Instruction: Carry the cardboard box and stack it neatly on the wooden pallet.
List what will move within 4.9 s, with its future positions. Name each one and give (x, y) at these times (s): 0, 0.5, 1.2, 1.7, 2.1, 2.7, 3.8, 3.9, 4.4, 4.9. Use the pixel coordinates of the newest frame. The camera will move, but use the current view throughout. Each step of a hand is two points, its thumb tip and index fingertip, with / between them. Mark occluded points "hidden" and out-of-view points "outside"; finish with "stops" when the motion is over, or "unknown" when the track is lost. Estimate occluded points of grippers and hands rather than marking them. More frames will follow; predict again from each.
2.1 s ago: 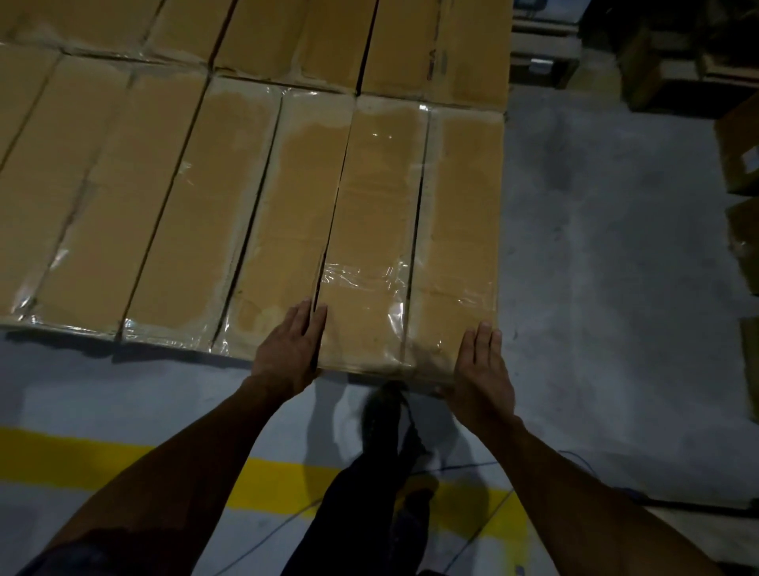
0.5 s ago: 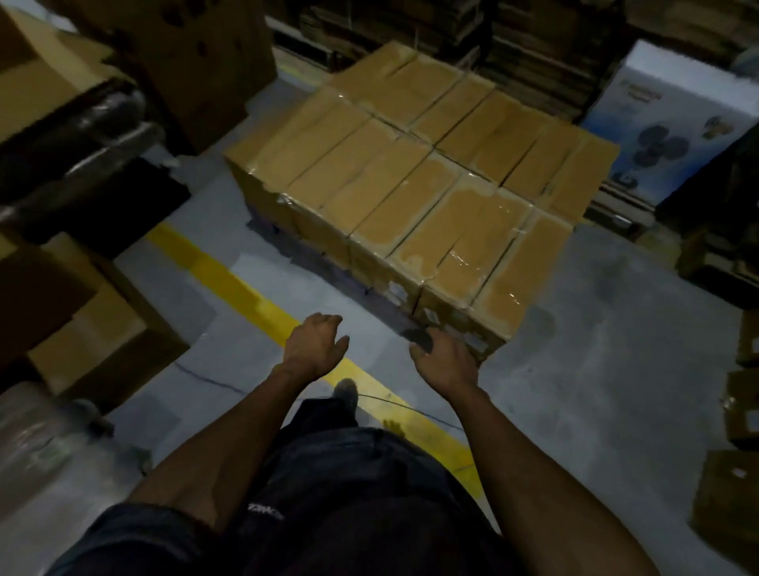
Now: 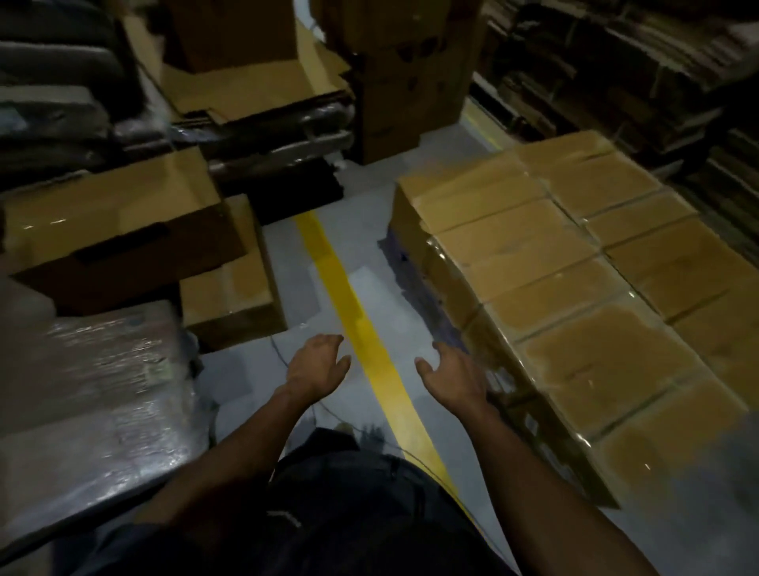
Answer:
cardboard box with black side patch: (121, 232) (121, 232) (121, 232) (121, 232) (145, 232) (168, 237) (213, 212) (226, 206) (268, 143) (326, 133)
left hand: (348, 354)/(338, 333) (267, 263)/(255, 259) (221, 175)/(202, 183) (137, 198)/(135, 203) (94, 221)/(114, 252) (114, 227)/(110, 248) (191, 197)/(148, 216) (204, 189)/(157, 207) (239, 113)/(181, 112) (288, 89)/(247, 76)
right hand: (418, 356)/(435, 340) (324, 246)/(337, 233) (264, 140)/(262, 133) (157, 135)/(151, 126) (129, 162)/(123, 162) (151, 183)/(144, 177) (230, 160)/(217, 132) (248, 153)/(237, 124) (303, 112)/(313, 80) (349, 103)/(380, 79)

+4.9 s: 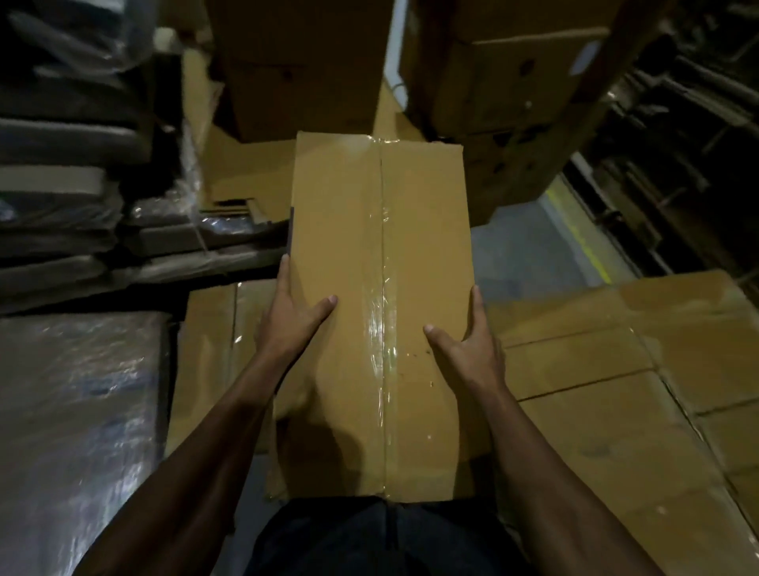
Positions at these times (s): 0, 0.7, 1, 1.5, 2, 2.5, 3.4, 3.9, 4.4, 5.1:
cardboard box with black side patch: (382, 315) (518, 240) (559, 230) (604, 221) (638, 225) (693, 257) (707, 289) (727, 279) (728, 284) (751, 300)
left hand: (338, 295)/(281, 253) (526, 176)/(496, 142) (567, 159)/(554, 124) (626, 136)/(622, 118) (675, 137)/(674, 124) (737, 186)/(733, 167) (750, 224)/(748, 211) (710, 221)/(689, 222) (697, 230)/(678, 234) (713, 244)/(698, 241)
right hand: (427, 324)/(481, 284) (572, 233)/(625, 232) (612, 213)/(668, 221) (650, 178)/(702, 199) (688, 183)/(738, 208) outside outside (748, 281)/(730, 304) (736, 299)/(720, 326) outside/(750, 338)

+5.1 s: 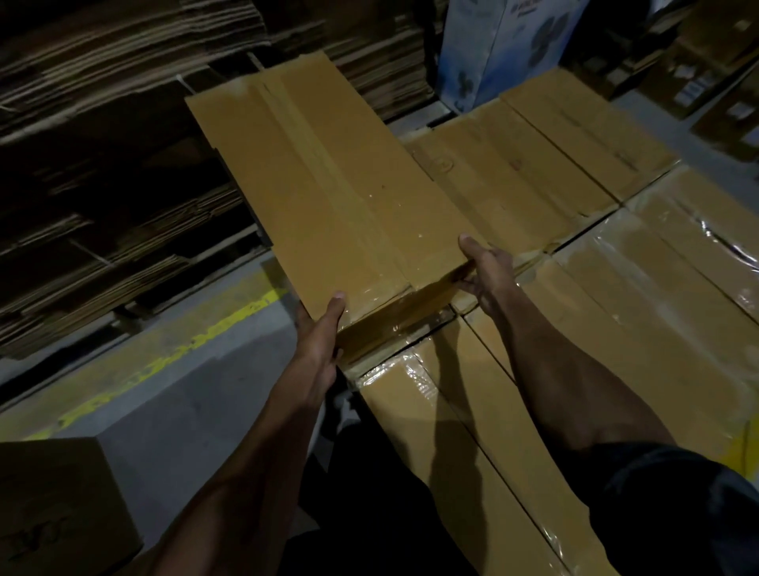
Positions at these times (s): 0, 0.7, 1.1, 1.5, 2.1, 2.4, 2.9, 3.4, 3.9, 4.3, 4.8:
cardboard box with black side patch: (342, 204) (353, 217) (351, 215) (353, 214) (351, 215) (352, 216) (345, 222) (345, 222) (345, 222) (345, 222) hidden
left hand: (340, 294)/(306, 295) (360, 302)/(328, 303) (363, 305)/(330, 303) (363, 304)/(329, 307) (362, 303)/(324, 308) (368, 316)/(346, 326) (367, 465)/(355, 440) outside/(498, 520) outside outside outside
right hand: (458, 239)/(470, 248) (471, 256)/(476, 263) (474, 256)/(478, 263) (478, 259)/(484, 265) (476, 256)/(483, 266) (475, 266)/(490, 274) (500, 483)/(519, 466) outside outside outside outside

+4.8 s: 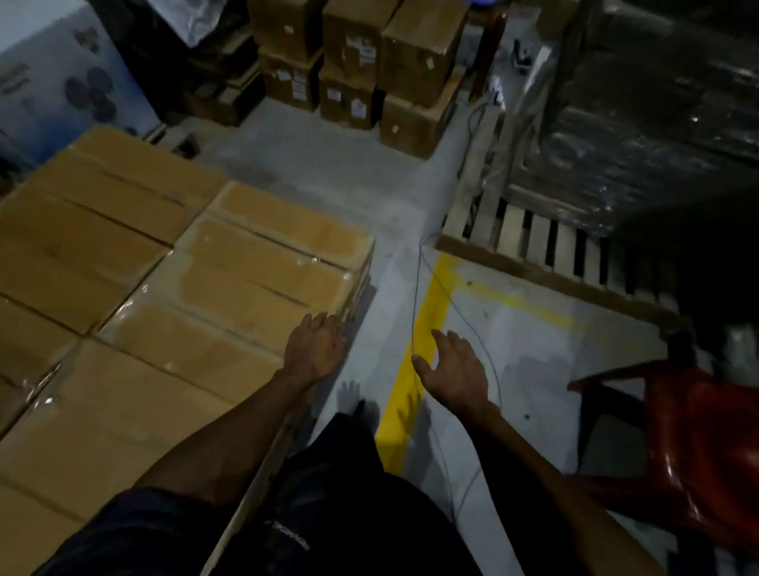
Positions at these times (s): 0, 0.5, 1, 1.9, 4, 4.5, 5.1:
taped cardboard box with small white sticker: (423, 50) (423, 50) (423, 50) (423, 50) (415, 80) (418, 65) (374, 3)
left hand: (342, 338)/(330, 323) (390, 172)/(374, 168) (406, 66)/(389, 64) outside/(386, 6) (400, 34)/(389, 43) (408, 6)/(392, 25) outside
right hand: (414, 354)/(436, 328) (441, 181)/(453, 177) (459, 66)/(465, 62) outside/(449, 11) unknown

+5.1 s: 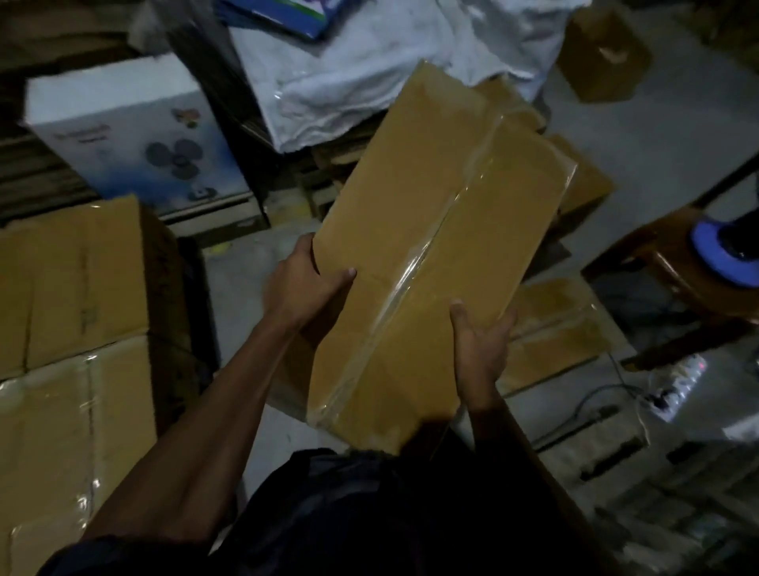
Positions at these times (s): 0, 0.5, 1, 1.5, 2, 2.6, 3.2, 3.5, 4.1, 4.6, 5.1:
taped cardboard box with small white sticker: (427, 261) (266, 238) (46, 406) outside outside outside outside outside outside outside outside
left hand: (355, 266)/(320, 237) (202, 285)/(144, 291) outside outside outside outside outside outside outside outside outside
right hand: (454, 299)/(509, 297) (312, 217)/(349, 166) (122, 337)/(142, 254) outside outside outside outside outside outside outside outside

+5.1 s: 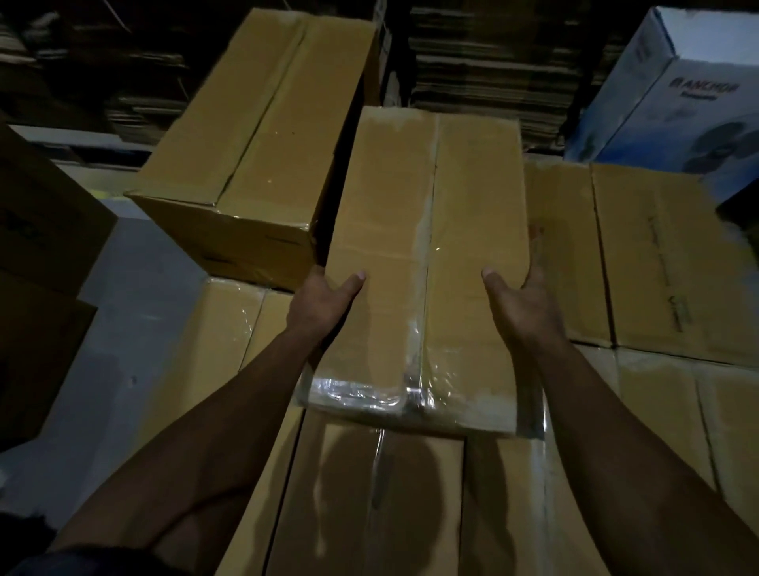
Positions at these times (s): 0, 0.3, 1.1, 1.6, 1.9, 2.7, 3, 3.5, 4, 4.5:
taped cardboard box with small white sticker: (427, 264) (428, 263) (427, 252) (431, 169) (430, 165) (422, 178) (422, 178) (419, 180) (415, 174) (418, 173)
left hand: (366, 269)/(338, 275) (345, 344)/(333, 348) (341, 344)/(334, 338) (351, 248)/(343, 249) (354, 235)/(344, 239) (347, 218)/(330, 232) (346, 220)/(330, 233) (342, 227)/(327, 237) (313, 235)/(315, 193) (299, 225)/(314, 214)
right hand: (489, 263)/(526, 254) (498, 344)/(517, 348) (511, 376)/(514, 359) (501, 271)/(506, 265) (498, 247)/(501, 246) (492, 236)/(499, 238) (494, 236)/(498, 237) (493, 236)/(502, 237) (448, 240)/(485, 214) (430, 258)/(466, 214)

